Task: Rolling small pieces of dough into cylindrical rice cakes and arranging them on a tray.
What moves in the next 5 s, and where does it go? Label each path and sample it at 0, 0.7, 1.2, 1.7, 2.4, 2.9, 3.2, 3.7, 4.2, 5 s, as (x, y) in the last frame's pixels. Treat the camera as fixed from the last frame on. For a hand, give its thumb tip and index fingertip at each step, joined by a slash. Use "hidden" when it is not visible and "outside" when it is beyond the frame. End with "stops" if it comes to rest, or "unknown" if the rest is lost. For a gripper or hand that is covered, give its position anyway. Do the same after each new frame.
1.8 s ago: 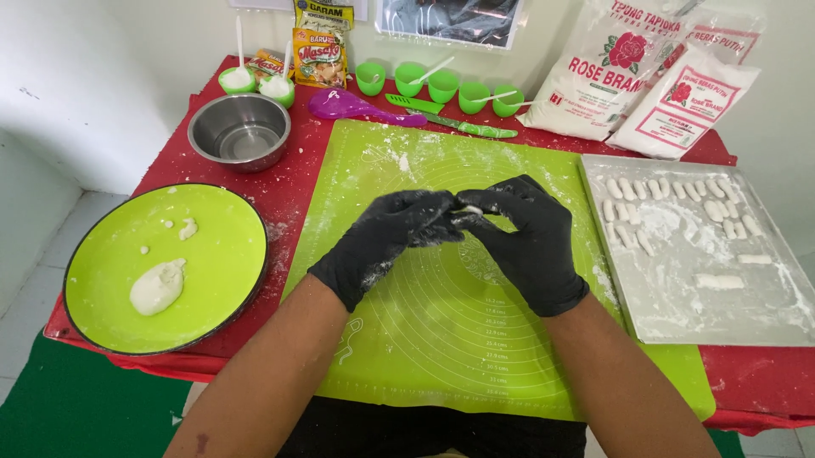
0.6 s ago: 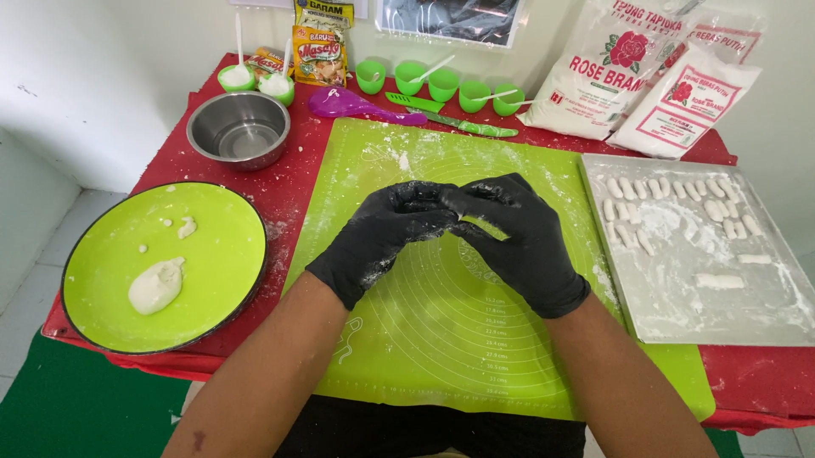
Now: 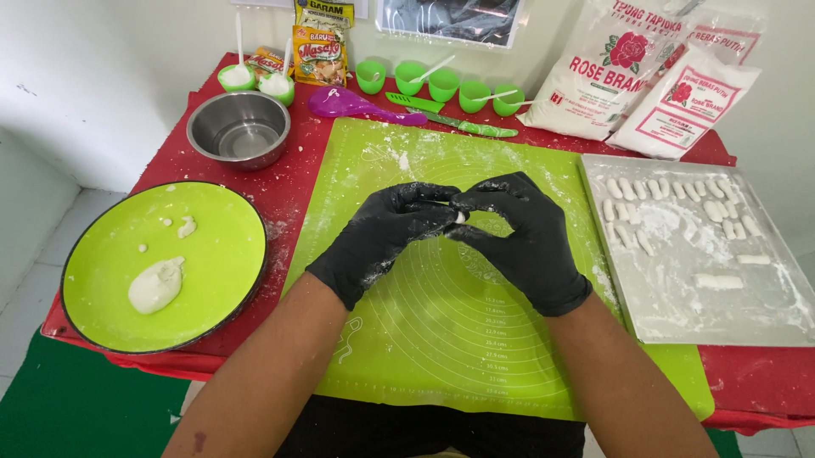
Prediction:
small piece of white dough: (460, 218) (462, 216) (460, 212) (460, 207) (461, 206) (479, 214) (471, 227) (483, 239) (495, 253) (443, 210)
left hand: (452, 217)/(456, 188) (452, 219)/(455, 181) (453, 218)/(453, 186) (451, 210)/(455, 183) (449, 207)/(447, 194) (437, 183)/(435, 175) (429, 174)/(423, 157) (447, 279)/(439, 233) (390, 300)/(384, 246) (389, 299)/(379, 250)
right hand: (453, 223)/(459, 197) (455, 219)/(450, 192) (453, 225)/(457, 193) (459, 214)/(460, 190) (457, 213)/(456, 187) (479, 227)/(475, 203) (486, 214)/(478, 197) (495, 267)/(467, 237) (489, 284)/(484, 229) (395, 108)/(379, 80)

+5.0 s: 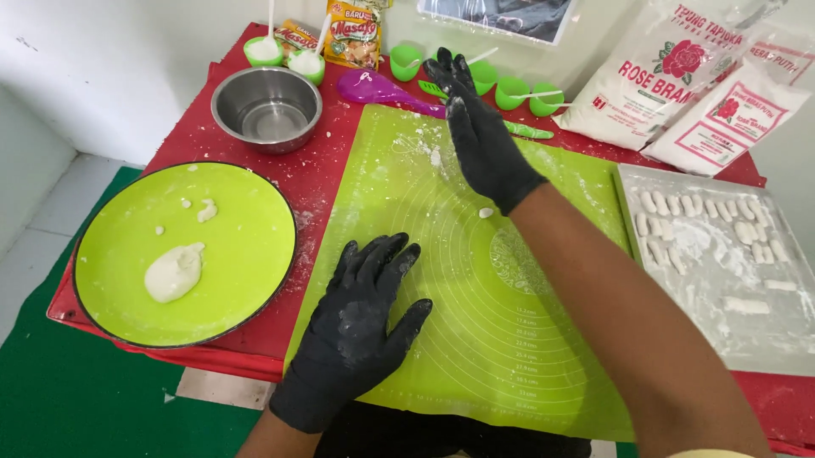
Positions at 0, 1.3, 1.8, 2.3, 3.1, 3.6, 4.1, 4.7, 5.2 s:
small piece of white dough: (485, 212) hidden hidden (528, 257) (489, 211) hidden hidden (492, 213) (508, 236)
right hand: (450, 100)/(430, 67) (435, 179)/(423, 135) (459, 237)/(454, 180) (553, 326)/(554, 262) (442, 121)/(430, 74) (510, 322)/(501, 251) (496, 295)/(505, 220) (449, 114)/(432, 68) (517, 307)/(504, 251)

